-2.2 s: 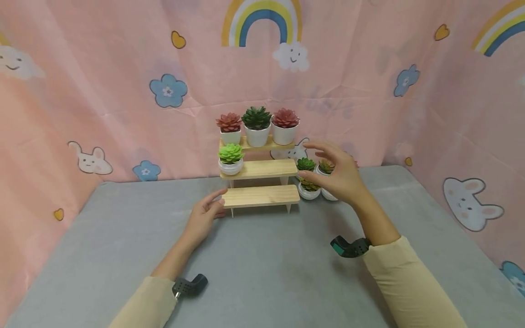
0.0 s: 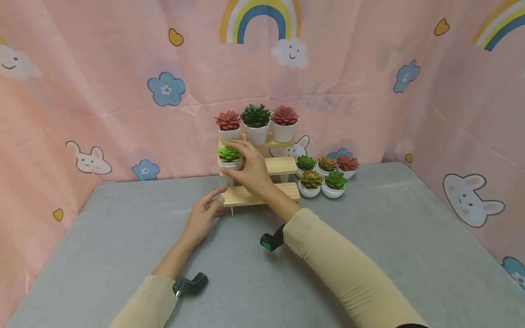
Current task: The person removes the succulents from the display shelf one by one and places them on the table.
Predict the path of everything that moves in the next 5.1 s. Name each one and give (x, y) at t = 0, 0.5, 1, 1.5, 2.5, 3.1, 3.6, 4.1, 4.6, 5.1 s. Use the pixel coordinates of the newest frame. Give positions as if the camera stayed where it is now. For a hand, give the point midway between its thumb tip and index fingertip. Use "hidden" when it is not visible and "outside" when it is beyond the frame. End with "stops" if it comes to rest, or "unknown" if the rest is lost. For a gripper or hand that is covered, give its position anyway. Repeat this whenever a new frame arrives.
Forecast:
lime green succulent in small round white pot: (230, 158) (230, 159) (240, 164) (271, 164) (348, 156) (370, 161) (366, 176) (364, 182) (361, 185) (359, 183)
right hand: (231, 156) (233, 158) (244, 163) (274, 163) (351, 157) (373, 160) (369, 172) (366, 178) (360, 181) (361, 179)

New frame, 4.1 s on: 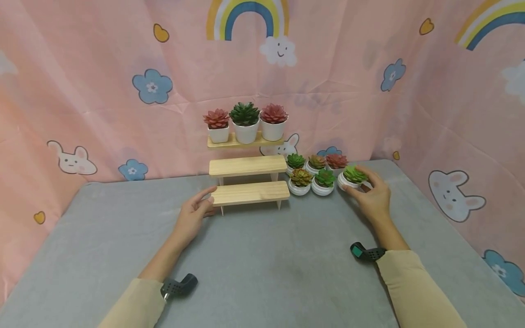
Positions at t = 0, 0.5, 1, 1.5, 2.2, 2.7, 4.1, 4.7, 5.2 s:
red succulent in round white pot: (273, 122) (273, 122) (273, 122) (273, 122) (273, 122) (273, 122) (274, 125) (292, 138) (304, 160)
right hand: (355, 175) (349, 178) (350, 177) (352, 172) (315, 134) (292, 116) (276, 120) (294, 134) (307, 157)

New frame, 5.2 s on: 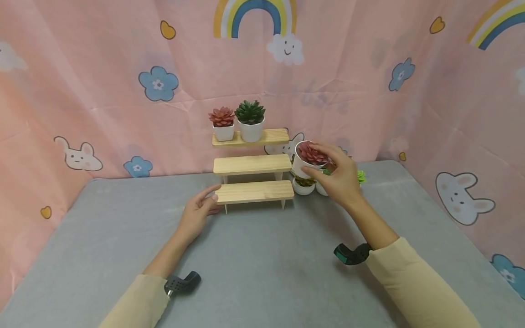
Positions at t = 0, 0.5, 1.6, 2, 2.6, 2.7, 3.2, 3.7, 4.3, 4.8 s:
red succulent in round white pot: (309, 159) (316, 180) (311, 196) (309, 200) (309, 200) (310, 200) (307, 203) stops
right hand: (313, 157) (319, 177) (314, 194) (312, 199) (311, 198) (313, 197) (308, 171) (282, 135) (256, 117) (251, 114)

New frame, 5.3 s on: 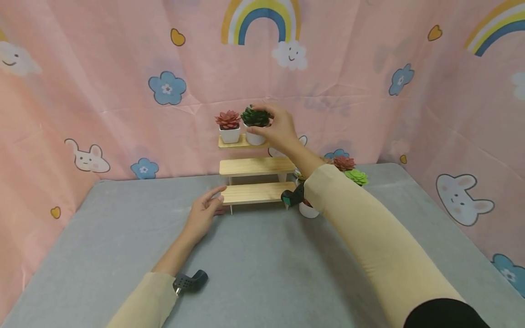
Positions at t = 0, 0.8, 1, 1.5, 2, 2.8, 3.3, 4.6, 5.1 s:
dark green succulent in round white pot: (256, 125) (295, 133) (311, 140) (337, 160) (352, 175) (348, 187) (340, 192) (340, 198) (340, 203)
right hand: (257, 119) (301, 128) (316, 135) (345, 157) (360, 172) (355, 184) (346, 192) (348, 191) (337, 174)

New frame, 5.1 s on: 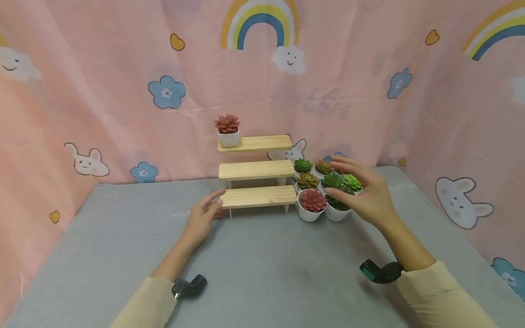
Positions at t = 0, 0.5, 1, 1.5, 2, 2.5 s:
right hand: (335, 177) (301, 151) (263, 130) (241, 124) (232, 126) (228, 131)

